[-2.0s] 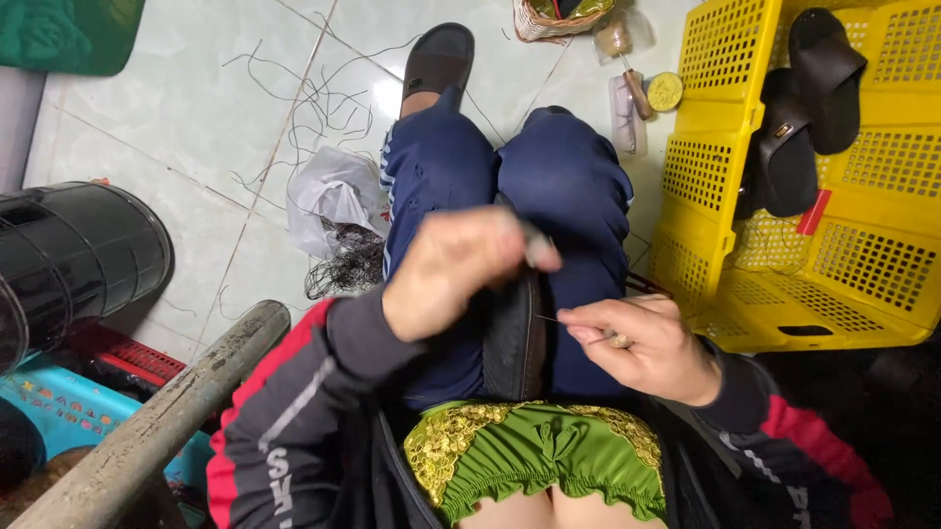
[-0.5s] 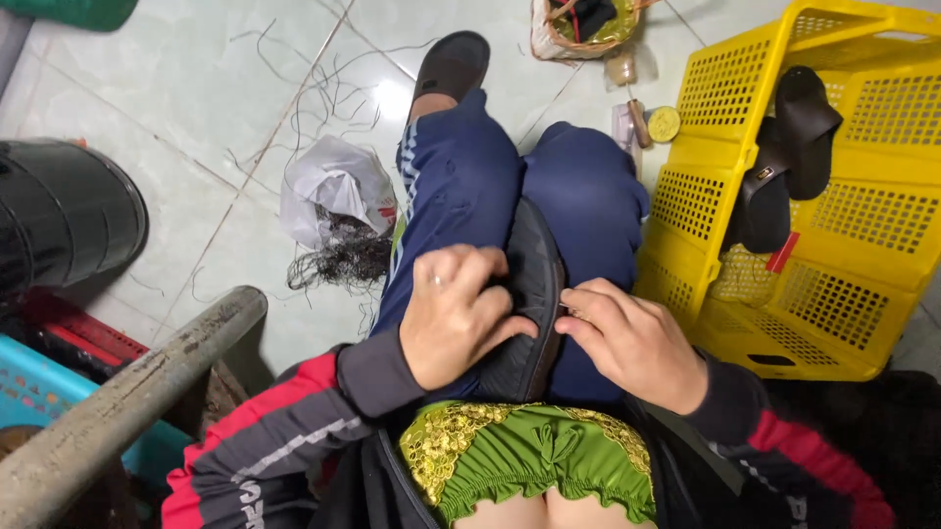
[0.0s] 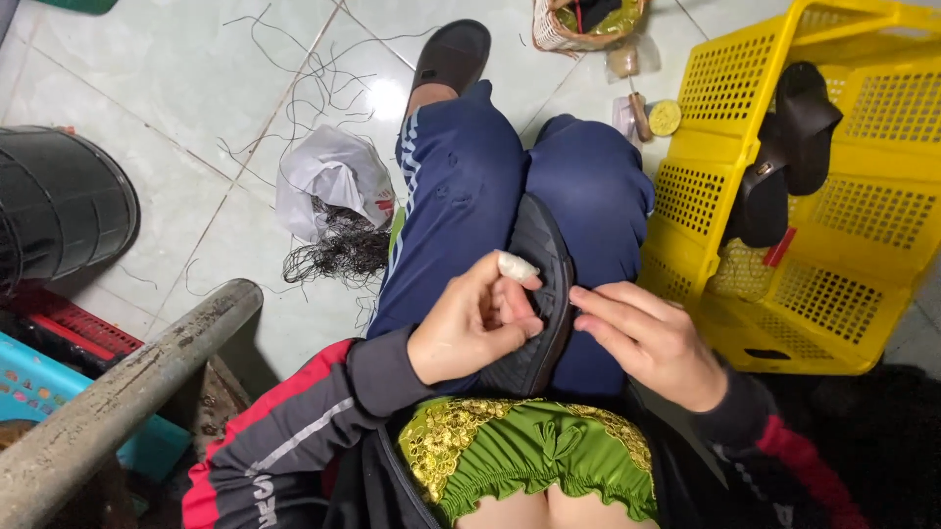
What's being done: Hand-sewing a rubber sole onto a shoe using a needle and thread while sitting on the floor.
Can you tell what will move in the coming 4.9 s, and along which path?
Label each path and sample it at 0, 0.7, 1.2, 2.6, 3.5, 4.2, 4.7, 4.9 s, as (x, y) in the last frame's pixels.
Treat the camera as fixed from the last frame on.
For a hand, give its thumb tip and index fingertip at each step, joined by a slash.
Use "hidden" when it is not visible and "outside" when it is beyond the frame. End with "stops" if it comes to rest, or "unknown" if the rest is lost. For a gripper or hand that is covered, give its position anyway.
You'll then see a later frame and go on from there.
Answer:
black rubber-soled slipper: (535, 298) (546, 302) (546, 303) (540, 307) (548, 264) (555, 251) (546, 238) (547, 237)
wooden-handled sewing awl: (585, 306) (608, 356) (613, 341) hidden hidden (588, 294) (599, 304) (604, 308)
black sewing thread: hidden (580, 353) (569, 322) hidden hidden hidden (582, 274) (579, 283)
left hand: (536, 324)/(532, 287) (568, 350)/(567, 344) (546, 337)/(523, 344) (547, 340)/(531, 262) (554, 326)/(555, 270) (539, 295)/(542, 275) (562, 297)/(563, 268) (550, 299)/(580, 277)
right hand: (586, 317)/(569, 293) (641, 347)/(613, 343) (603, 340)/(587, 334) (611, 318)/(565, 297) (584, 305)/(578, 290) (580, 300)/(578, 279) (656, 295)/(622, 273) (633, 317)/(597, 298)

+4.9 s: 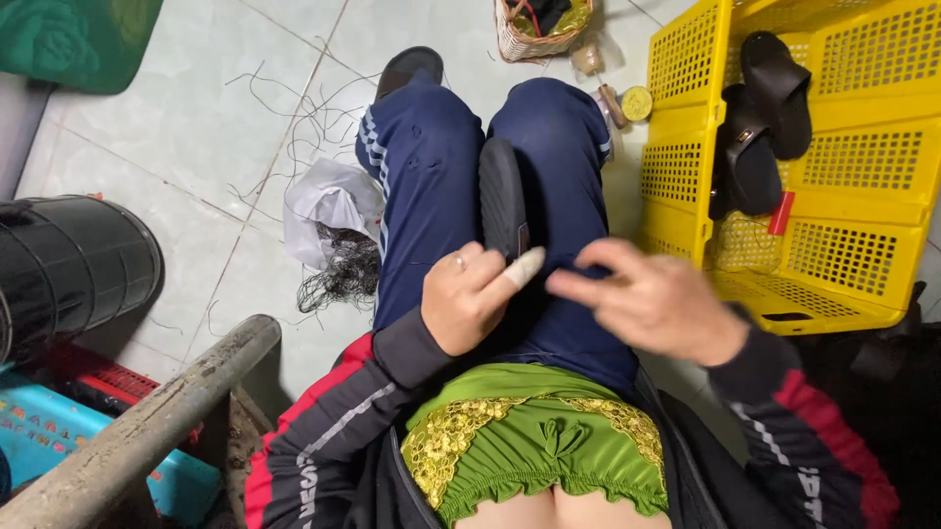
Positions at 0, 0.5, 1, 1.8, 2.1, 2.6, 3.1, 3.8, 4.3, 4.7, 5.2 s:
black rubber-soled slipper: (503, 213) (498, 214) (513, 218) (505, 235) (505, 235) (505, 235) (505, 232) (506, 242) (505, 239) (498, 238) (496, 240)
wooden-handled sewing awl: (570, 274) (582, 281) (569, 275) (585, 306) (574, 296) (575, 264) (571, 261) (580, 281) (550, 282) hidden hidden
black sewing thread: (543, 254) (535, 278) (535, 265) (529, 280) (509, 203) (478, 226) hidden hidden hidden hidden hidden
left hand: (517, 273)/(539, 246) (510, 285)/(514, 274) (529, 295)/(526, 286) (474, 265)/(507, 265) (464, 111)/(502, 130) (437, 224)/(445, 149) (516, 287)/(500, 215) (525, 302)/(510, 223) (526, 314)/(517, 234) (521, 299)/(513, 234) (516, 304)/(510, 238)
right hand: (605, 281)/(564, 267) (601, 279)/(587, 276) (540, 284)/(550, 274) (562, 303)/(553, 291) (546, 293)/(538, 277) (566, 281)/(548, 254) (574, 268)/(528, 248) (586, 281)/(533, 256) (552, 289)/(540, 261) (560, 288)/(535, 257) (565, 291)/(531, 263)

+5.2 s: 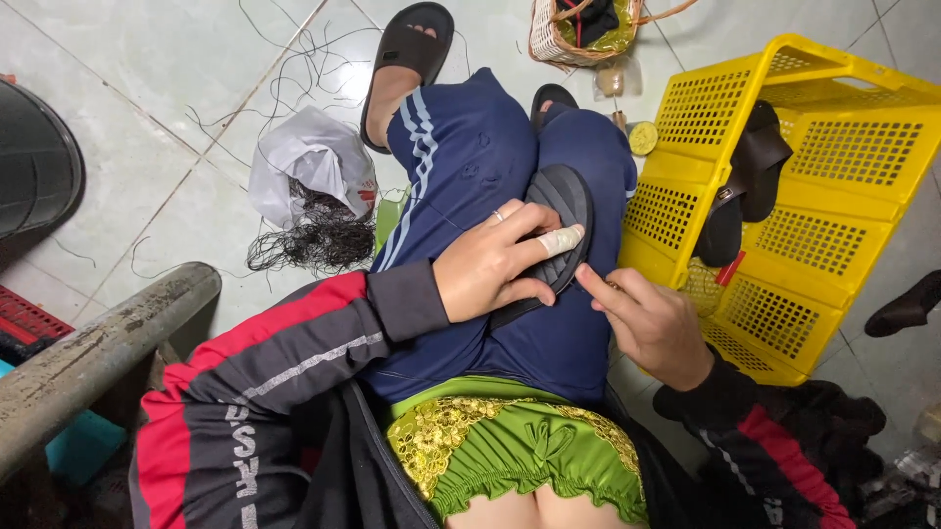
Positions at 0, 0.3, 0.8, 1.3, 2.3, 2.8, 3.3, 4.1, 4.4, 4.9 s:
black rubber-soled slipper: (554, 235) (549, 233) (539, 233) (553, 230) (557, 233) (580, 233) (580, 233) (569, 239) (559, 240) (555, 248)
wooden-handled sewing awl: hidden hidden (570, 278) (616, 289) (606, 297) (605, 285) (631, 331) (620, 277) (621, 279) (622, 289)
black sewing thread: hidden hidden (560, 276) (563, 278) (569, 283) (572, 274) (577, 288) hidden hidden hidden
left hand: (561, 302)/(572, 236) (558, 300)/(570, 231) (534, 315)/(542, 306) (557, 280)/(559, 267) (548, 300)/(515, 265) (546, 254)/(567, 277) (553, 213)/(575, 249) (571, 303)/(577, 208) (563, 301)/(569, 219) (563, 304)/(577, 225)
right hand: (598, 298)/(576, 265) (571, 288)/(562, 258) (557, 285)/(567, 266) (613, 291)/(585, 270) (566, 319)/(593, 240) (586, 269)/(579, 257) (593, 318)/(582, 313) (606, 288)/(583, 256) (607, 286)/(575, 258) (629, 290)/(573, 257)

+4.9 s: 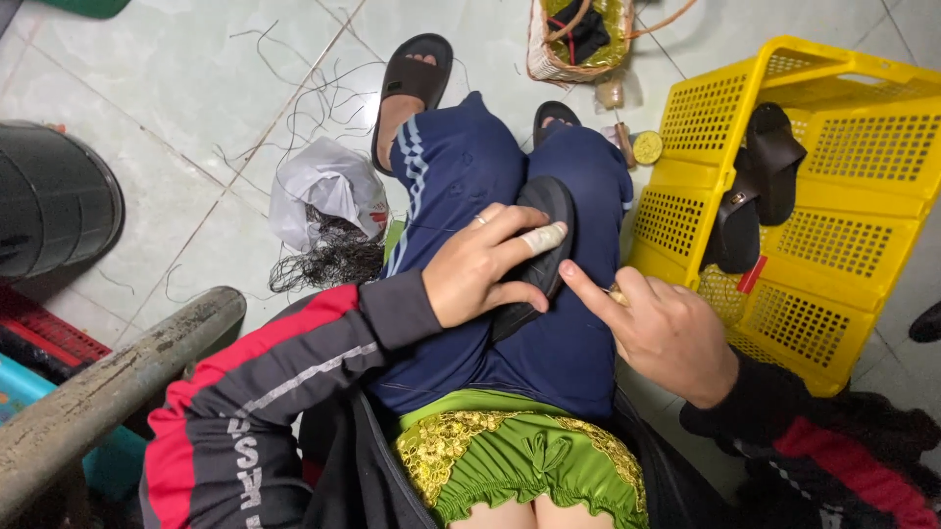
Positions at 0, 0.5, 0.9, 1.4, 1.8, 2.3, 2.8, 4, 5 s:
black rubber-soled slipper: (540, 253) (536, 244) (546, 243) (547, 237) (546, 244) (545, 243) (544, 250) (533, 248) (547, 227)
wooden-handled sewing awl: (610, 292) (575, 281) (578, 291) (581, 303) (584, 314) (611, 320) (619, 291) hidden hidden
black sewing thread: hidden hidden hidden hidden (558, 300) (537, 270) (583, 201) hidden (608, 251)
left hand: (549, 308)/(560, 229) (540, 311)/(509, 283) (533, 274)/(528, 252) (553, 294)/(588, 264) (547, 315)/(551, 308) (543, 297)/(510, 264) (574, 74)/(604, 133) (534, 289)/(538, 227) (560, 278)/(588, 228)
right hand: (618, 294)/(559, 262) (567, 294)/(570, 260) (572, 279)/(569, 257) (658, 320)/(618, 285) (608, 316)/(587, 304) (580, 315)/(574, 291) (585, 302)/(576, 294) (575, 267)/(535, 247) (675, 271)/(629, 239)

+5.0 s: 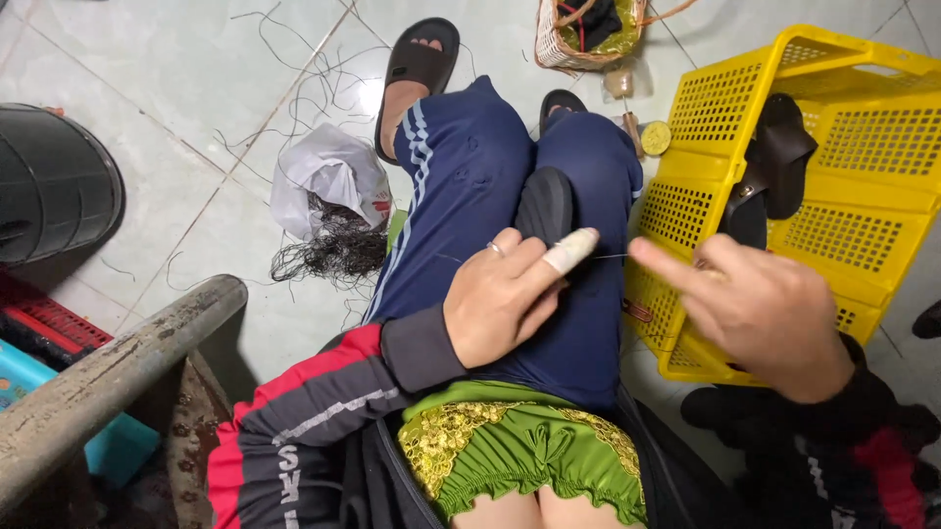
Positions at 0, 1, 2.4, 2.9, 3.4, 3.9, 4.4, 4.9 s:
black rubber-soled slipper: (544, 232) (554, 244) (545, 259) (544, 259) (540, 260) (536, 256) (546, 250) (534, 249)
wooden-handled sewing awl: hidden (614, 312) (599, 291) (601, 294) (600, 295) (590, 291) (581, 288) (585, 305)
black sewing thread: (606, 256) (569, 280) hidden hidden hidden hidden (563, 292) (562, 285)
left hand: (557, 283)/(585, 234) (544, 293)/(527, 301) (550, 303)/(561, 221) (550, 310)/(563, 228) (549, 310)/(557, 226) (550, 311)/(561, 226) (525, 301)/(544, 289) (542, 294)/(537, 260)
right hand: (674, 275)/(627, 243) (585, 311)/(577, 301) (608, 296)/(571, 264) (614, 301)/(570, 269) (604, 296)/(565, 267) (573, 283)/(538, 257) (575, 297)/(578, 266) (620, 305)/(600, 299)

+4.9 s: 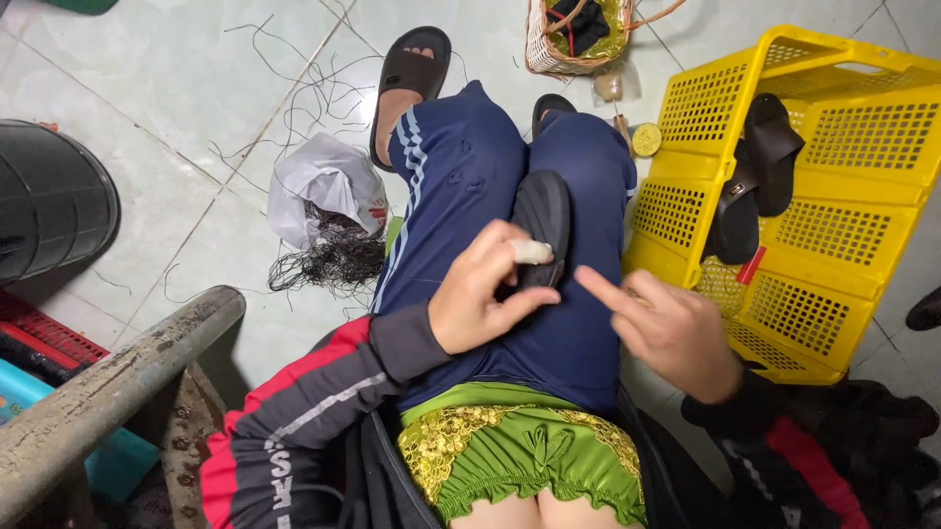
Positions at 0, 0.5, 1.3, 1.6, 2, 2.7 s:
wooden-handled sewing awl: (593, 294) (598, 311) (602, 264) (582, 291) (578, 292) (590, 282)
black sewing thread: (569, 274) (568, 267) (570, 253) (490, 232) (548, 258) (550, 264)
left hand: (550, 284)/(544, 249) (555, 281)/(544, 230) (560, 276)/(553, 245) (391, 191)/(388, 193) (539, 271)/(521, 269) (533, 292)/(512, 265)
right hand: (628, 294)/(608, 288) (567, 304)/(556, 303) (575, 263)/(570, 263) (564, 291)/(565, 295) (561, 295)/(559, 299) (571, 282)/(570, 290)

